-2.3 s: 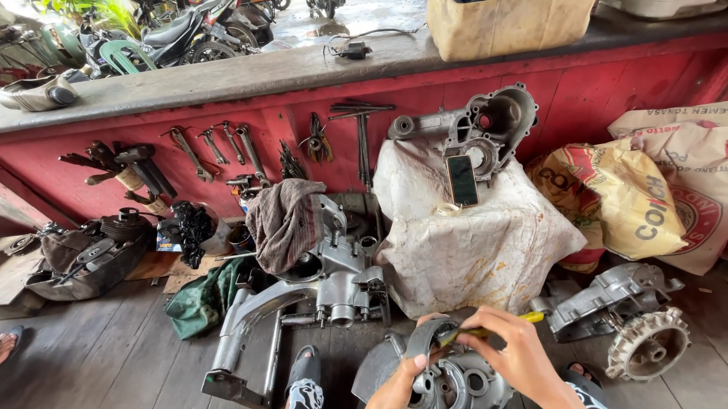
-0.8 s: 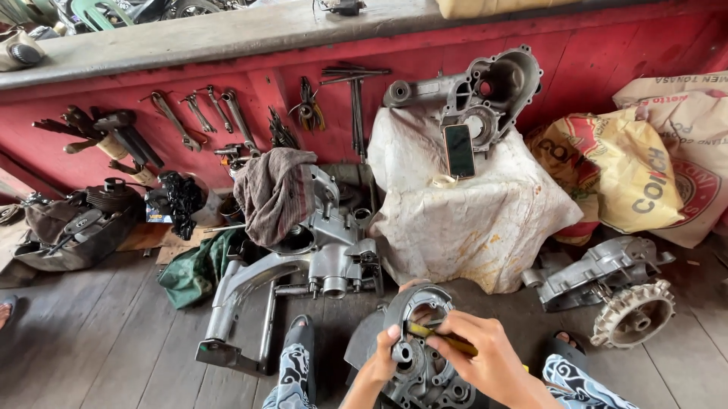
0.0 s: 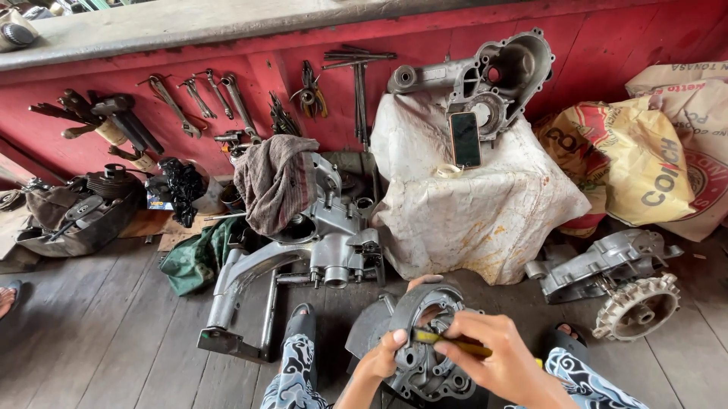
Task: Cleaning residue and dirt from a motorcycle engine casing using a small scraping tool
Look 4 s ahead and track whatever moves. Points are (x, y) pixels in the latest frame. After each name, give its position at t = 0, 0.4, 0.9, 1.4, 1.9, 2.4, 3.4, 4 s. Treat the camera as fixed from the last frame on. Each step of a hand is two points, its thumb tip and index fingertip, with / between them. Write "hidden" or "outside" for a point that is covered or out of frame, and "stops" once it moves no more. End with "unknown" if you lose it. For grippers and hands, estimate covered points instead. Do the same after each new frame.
curved gray metal engine casing piece: (416, 314) (421, 307) (421, 307) (423, 313) (421, 309) (413, 298) stops
yellow-handled scraping brush: (472, 348) (486, 313) (494, 308) (485, 315) (487, 312) (504, 307) (492, 306) (482, 304)
left hand: (404, 335)/(435, 276) (408, 314)/(439, 295) (409, 304)/(448, 310) (411, 307)/(450, 309) (409, 307)/(449, 307) (421, 325)/(421, 268) (417, 328)/(423, 265) (412, 326)/(425, 268)
right hand: (442, 341)/(454, 342) (451, 318)/(456, 314) (453, 307)/(460, 304) (449, 318)/(450, 314) (450, 318)/(455, 313) (461, 299)/(479, 301) (453, 302)/(464, 302) (450, 300)/(459, 304)

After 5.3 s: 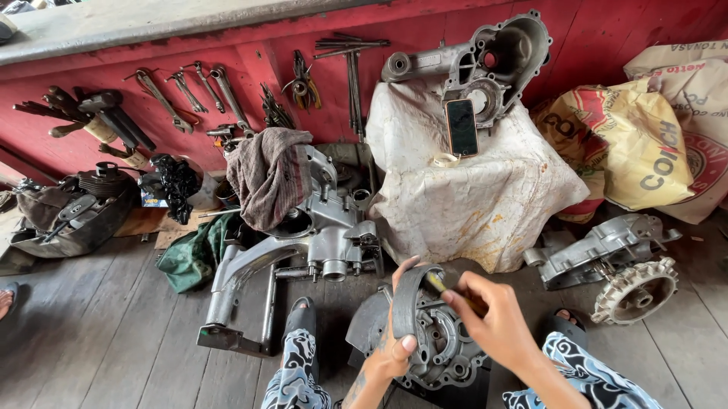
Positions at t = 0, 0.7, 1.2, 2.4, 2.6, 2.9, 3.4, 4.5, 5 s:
curved gray metal engine casing piece: (407, 301) (410, 296) (407, 293) (418, 301) (419, 302) (425, 298) (427, 292) (428, 302) (429, 307)
yellow-handled scraping brush: (457, 299) (492, 287) (499, 297) (478, 305) (478, 302) (471, 316) (467, 305) (469, 311) (463, 313)
left hand: (414, 337)/(412, 258) (397, 302)/(428, 290) (395, 295)/(426, 287) (407, 289)/(456, 302) (406, 292)/(452, 301) (410, 301)/(438, 303) (401, 297)/(439, 272) (410, 307)/(448, 271) (410, 307)/(448, 275)
right hand: (447, 298)/(460, 306) (455, 286)/(465, 281) (453, 289)/(468, 287) (442, 306)/(447, 299) (441, 311)/(449, 311) (447, 322)/(462, 326) (429, 330)/(444, 323) (433, 324)/(444, 334) (423, 329)/(440, 341)

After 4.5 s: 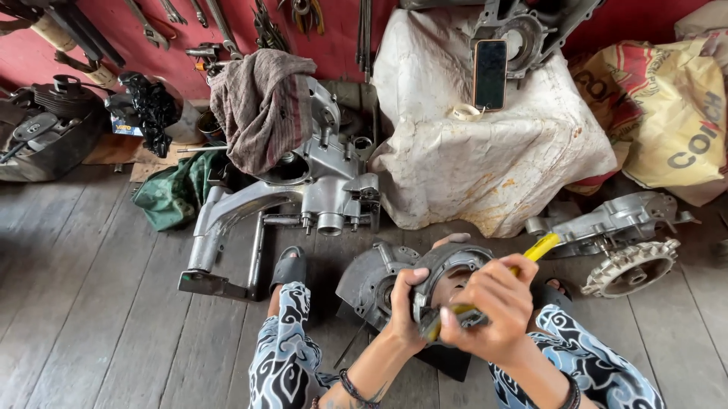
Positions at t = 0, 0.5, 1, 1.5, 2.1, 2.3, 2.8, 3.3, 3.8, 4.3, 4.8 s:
curved gray metal engine casing piece: (441, 268) (440, 273) (444, 274) (448, 275) (439, 262) (439, 252) (433, 240) (456, 284) (444, 279) stops
yellow-handled scraping brush: (491, 284) (486, 286) (500, 279) (508, 286) (490, 288) (504, 273) (485, 271) (503, 261) (551, 246) (551, 255) (544, 259)
left hand: (422, 273)/(466, 236) (421, 272)/(464, 239) (420, 274)/(465, 253) (429, 278)/(476, 243) (415, 262)/(459, 232) (412, 253)/(460, 235) (429, 250)/(422, 216) (480, 305)/(464, 279) (446, 282)/(441, 271) (449, 280)/(441, 273) (439, 286)/(441, 269)
right hand: (449, 295)/(459, 306) (439, 300)/(456, 314) (451, 286)/(465, 298) (454, 298)/(468, 308) (446, 296)/(462, 314) (489, 275)/(478, 288) (448, 277)/(451, 257) (475, 292)/(462, 257) (465, 265)/(491, 254) (463, 268)/(494, 259) (462, 264)/(494, 252)

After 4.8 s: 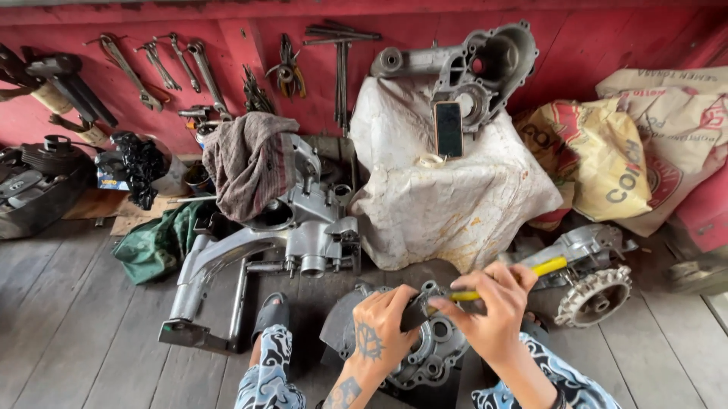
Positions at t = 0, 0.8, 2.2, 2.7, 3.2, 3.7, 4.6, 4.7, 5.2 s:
curved gray metal engine casing piece: (420, 307) (410, 315) (402, 347) (406, 339) (395, 352) (398, 347) (413, 353) stops
yellow-handled scraping brush: (500, 284) (525, 270) (521, 273) (491, 292) (473, 303) (464, 307) (501, 294) (524, 280) (515, 284)
left hand: (415, 317)/(415, 300) (424, 320)/(417, 310) (422, 291)/(431, 302) (409, 288)/(425, 302) (405, 306)/(417, 310) (407, 291)/(416, 304) (417, 294)/(438, 296) (417, 294)/(437, 300) (418, 295)/(441, 294)
right hand: (432, 293)/(460, 281) (452, 279)/(481, 272) (478, 259)/(487, 271) (444, 289)/(457, 276) (424, 315)/(434, 298) (416, 314)/(431, 296) (454, 279)/(461, 277) (465, 269)/(477, 267) (468, 271)/(477, 270)

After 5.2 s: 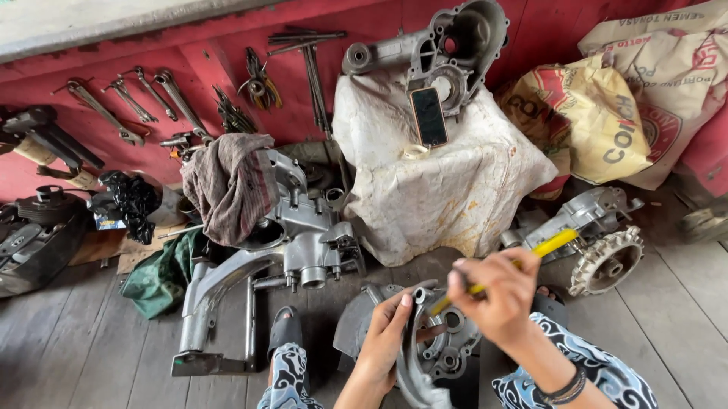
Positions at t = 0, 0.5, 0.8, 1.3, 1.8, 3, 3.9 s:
curved gray metal engine casing piece: (409, 354) (416, 324) (412, 324) (416, 325) (415, 324) (413, 351) (403, 363)
yellow-handled scraping brush: (503, 272) (484, 274) (482, 274) (491, 270) (483, 286) (490, 286) (483, 298)
left hand: (409, 295)/(434, 289) (442, 317)/(418, 280) (438, 322)/(397, 293) (429, 324)/(409, 302) (425, 324)/(416, 304) (413, 299)/(432, 299) (423, 317)/(447, 303)
right hand: (454, 265)/(462, 263) (461, 268)/(458, 253) (455, 276)/(457, 254) (440, 278)/(454, 257) (432, 288)/(443, 275) (446, 283)/(452, 276) (443, 305)/(450, 294)

